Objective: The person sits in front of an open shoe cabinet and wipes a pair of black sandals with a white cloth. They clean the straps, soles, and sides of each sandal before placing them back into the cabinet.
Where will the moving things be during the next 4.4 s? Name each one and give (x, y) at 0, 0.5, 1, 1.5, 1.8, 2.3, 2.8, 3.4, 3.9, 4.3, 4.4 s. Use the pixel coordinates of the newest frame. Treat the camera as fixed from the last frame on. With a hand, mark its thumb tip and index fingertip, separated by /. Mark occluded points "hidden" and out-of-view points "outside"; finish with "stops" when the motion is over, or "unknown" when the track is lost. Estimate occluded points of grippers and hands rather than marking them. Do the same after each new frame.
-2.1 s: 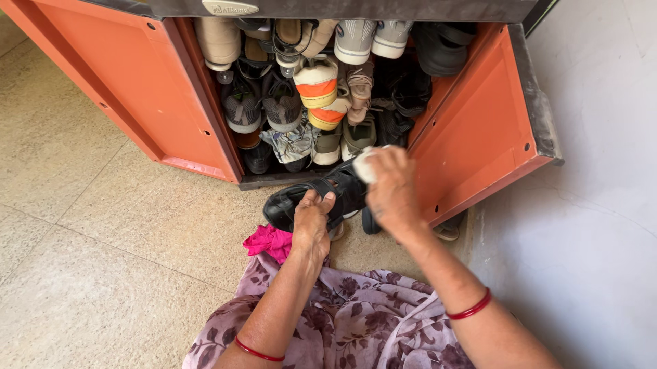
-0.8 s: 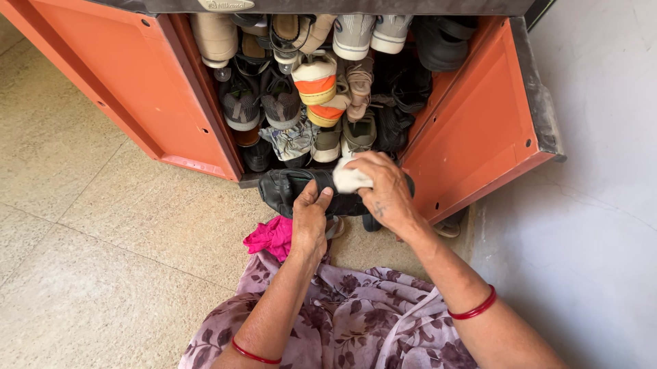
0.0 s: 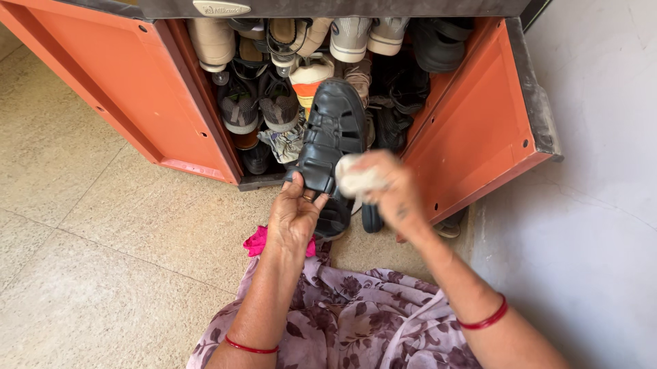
black strapped sandal: (328, 154) (329, 150) (344, 164) (344, 172) (348, 182) (349, 181) (347, 191) (335, 185) (335, 169) (315, 177) (314, 181)
white cloth: (357, 176) (363, 155) (377, 135) (363, 142) (358, 155) (387, 138) (368, 148) (372, 165) (365, 174) (338, 191) (342, 195)
left hand: (296, 173)/(298, 168) (296, 171)/(300, 166) (314, 173)/(320, 168) (317, 181)/(320, 179) (326, 183)/(329, 181) (329, 181)/(333, 177) (330, 187)/(336, 185) (339, 183)/(334, 172) (345, 185)/(345, 178) (307, 170)/(306, 156) (305, 172)/(302, 157)
right hand: (363, 187)/(351, 171) (361, 178)/(360, 143) (385, 154)/(376, 126) (382, 152)/(366, 141) (373, 176)/(352, 159) (402, 151)/(387, 131) (383, 154)/(367, 142) (379, 156)/(373, 138) (357, 198)/(362, 160) (348, 212)/(341, 182) (337, 212)/(333, 187)

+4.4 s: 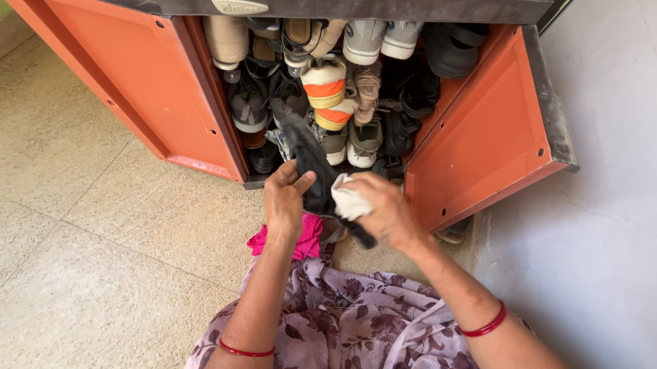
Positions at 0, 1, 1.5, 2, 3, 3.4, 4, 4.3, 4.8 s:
black strapped sandal: (321, 181) (342, 195) (334, 186) (344, 206) (364, 184) (369, 187) (361, 200) (352, 207) (344, 195)
white cloth: (349, 197) (365, 141) (334, 200) (337, 183) (405, 178) (410, 175) (362, 200) (381, 188) (370, 179)
left hand: (313, 173)/(310, 157) (334, 183)/(343, 170) (321, 174)/(328, 161) (327, 185)/(345, 165) (335, 173)/(344, 168) (327, 177)/(354, 169) (361, 207)/(346, 192) (344, 191)/(339, 182) (333, 183)/(336, 174)
right hand: (344, 213)/(341, 188) (369, 165)/(368, 132) (348, 216)/(332, 210) (332, 198)/(326, 188) (391, 194)/(396, 147) (379, 197)/(388, 159) (372, 209)/(355, 190) (370, 200)/(364, 179) (371, 190)/(369, 158)

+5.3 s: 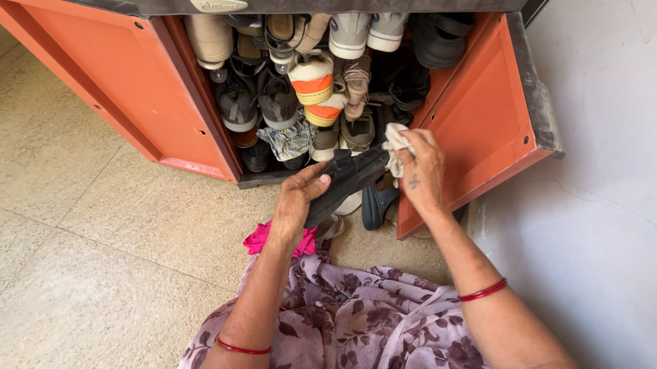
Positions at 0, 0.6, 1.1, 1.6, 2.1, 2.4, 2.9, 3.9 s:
black strapped sandal: (347, 179) (346, 177) (350, 184) (336, 198) (339, 206) (331, 199) (338, 190) (368, 193)
white cloth: (397, 147) (385, 145) (364, 166) (339, 172) (343, 194) (366, 178) (372, 168) (374, 166)
left hand: (328, 177)/(329, 163) (330, 178)/(330, 160) (341, 194)/(331, 159) (334, 180)/(329, 153) (326, 185)/(325, 169) (331, 175)/(313, 162) (353, 228)/(330, 153) (370, 222)/(365, 175)
right hand: (396, 150)/(395, 136) (388, 150)/(389, 139) (376, 172)/(364, 162) (358, 184)/(342, 171) (338, 203)/(341, 188) (368, 177)/(366, 165) (386, 163)/(378, 152) (370, 165)/(375, 166)

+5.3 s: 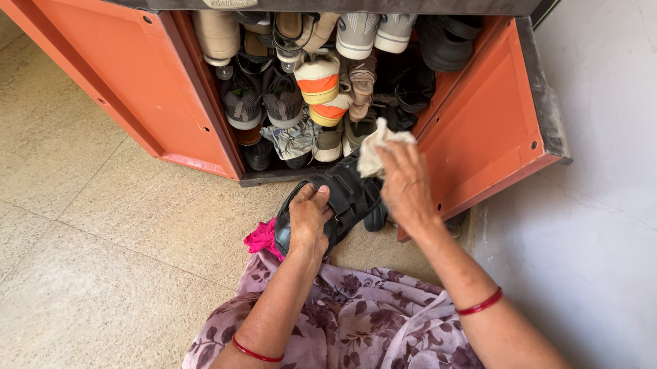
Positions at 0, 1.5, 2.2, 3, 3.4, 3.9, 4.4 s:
black strapped sandal: (337, 197) (340, 186) (344, 169) (331, 162) (321, 162) (325, 164) (339, 173)
white cloth: (379, 148) (370, 142) (324, 185) (355, 153) (321, 204) (321, 170) (371, 133)
left hand: (324, 187)/(331, 182) (329, 179)/(334, 174) (317, 186)/(319, 171) (308, 171)/(311, 175) (296, 171)/(300, 174) (303, 174)/(305, 174) (324, 175)/(329, 169)
right hand: (391, 165)/(376, 153) (371, 159)/(365, 147) (343, 196)/(323, 189) (362, 164)/(351, 154) (329, 210)/(318, 211) (325, 191)/(317, 182) (362, 154)/(370, 123)

